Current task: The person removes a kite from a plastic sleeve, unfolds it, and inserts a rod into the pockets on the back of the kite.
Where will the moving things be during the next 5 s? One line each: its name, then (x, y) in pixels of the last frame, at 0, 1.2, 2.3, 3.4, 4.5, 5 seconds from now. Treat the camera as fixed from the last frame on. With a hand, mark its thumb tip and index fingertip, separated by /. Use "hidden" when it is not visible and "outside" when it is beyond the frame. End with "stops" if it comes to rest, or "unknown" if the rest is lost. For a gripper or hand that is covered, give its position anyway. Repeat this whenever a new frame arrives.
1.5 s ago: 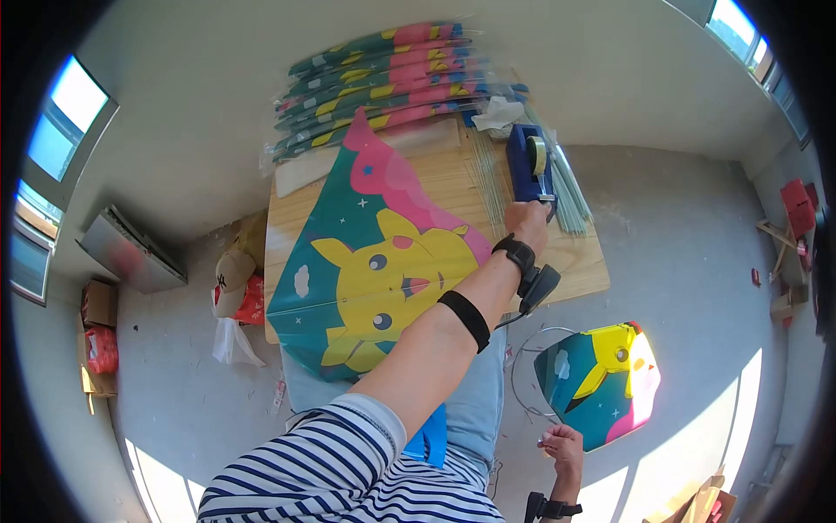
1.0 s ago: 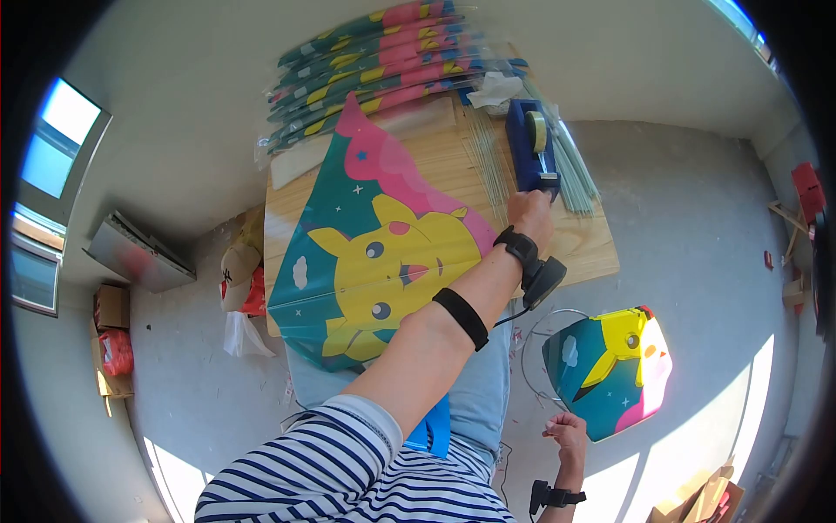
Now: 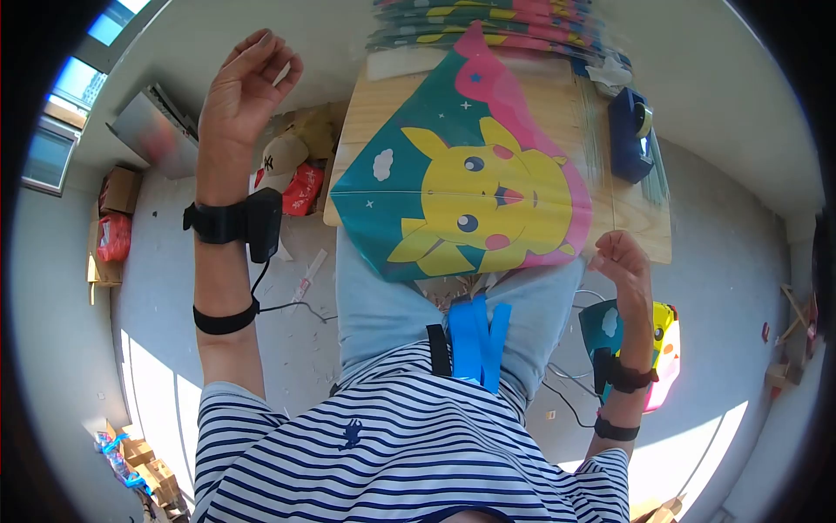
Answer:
long strip of clear tape: (451, 137) (429, 191) (429, 229) (434, 203) (447, 198) (438, 193)
left hand: (260, 46)/(263, 38) (312, 189)/(308, 188) (285, 210)/(285, 206) (314, 196)/(309, 196) (324, 194)/(324, 192) (312, 187)/(308, 187)
right hand: (600, 255)/(601, 249) (565, 196)/(565, 195) (566, 250)/(566, 251) (590, 218)/(588, 215) (591, 212)/(590, 210) (578, 195)/(578, 194)

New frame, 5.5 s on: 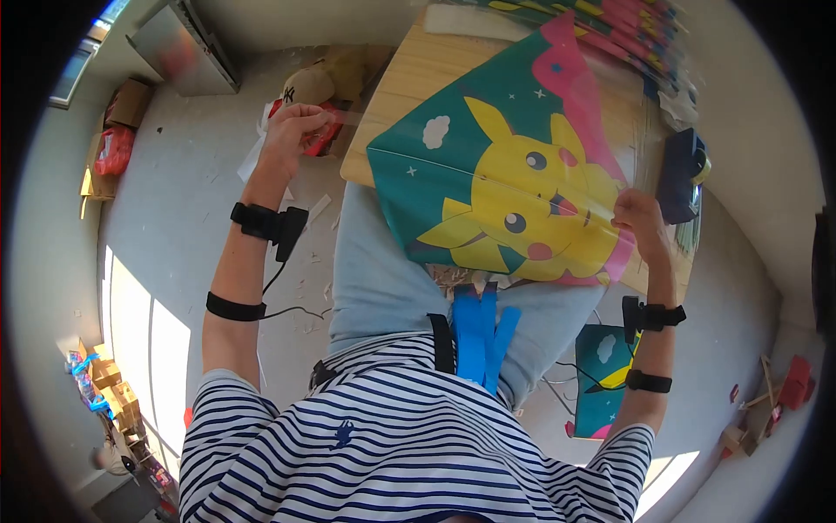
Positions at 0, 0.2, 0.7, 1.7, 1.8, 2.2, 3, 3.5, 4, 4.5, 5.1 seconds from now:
long strip of clear tape: (481, 157) (479, 158) (476, 160) (473, 162) (473, 162) (474, 163) (486, 179) stops
left hand: (326, 115)/(323, 113) (323, 112)/(322, 109) (321, 114)/(319, 111) (318, 119)/(317, 116) (317, 119)/(316, 116) (321, 120)/(318, 116) (355, 147)/(351, 145) stops
right hand: (617, 207)/(617, 208) (611, 208)/(614, 209) (607, 213)/(608, 213) (603, 211)/(604, 211) (603, 211)/(603, 211) (606, 212)/(606, 212) (619, 227)/(620, 226) stops

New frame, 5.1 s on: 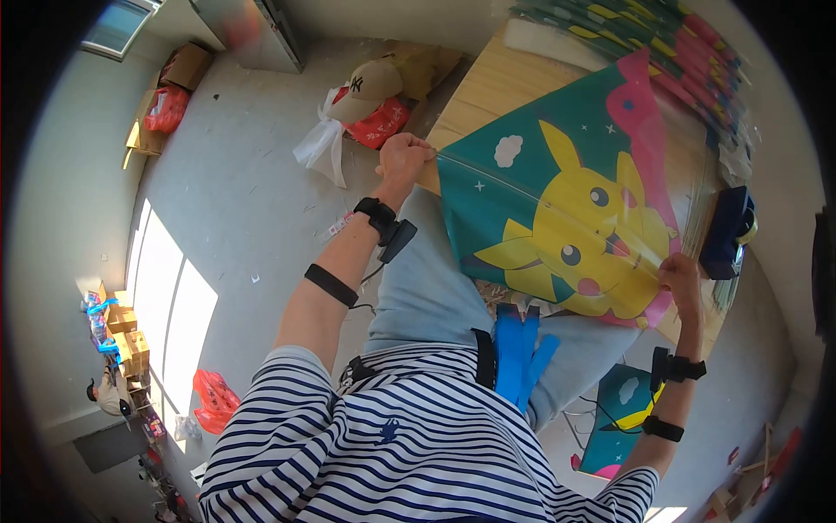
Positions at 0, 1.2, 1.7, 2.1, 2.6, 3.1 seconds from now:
left hand: (431, 153)/(426, 151) (429, 151)/(426, 148) (427, 151)/(424, 148) (426, 151)/(422, 147) (434, 152)/(427, 139) (509, 266)/(540, 197)
right hand: (661, 273)/(663, 272) (659, 270)/(658, 266) (659, 266)/(658, 264) (662, 271)/(665, 269) (630, 262)/(650, 245) (518, 241)/(550, 201)

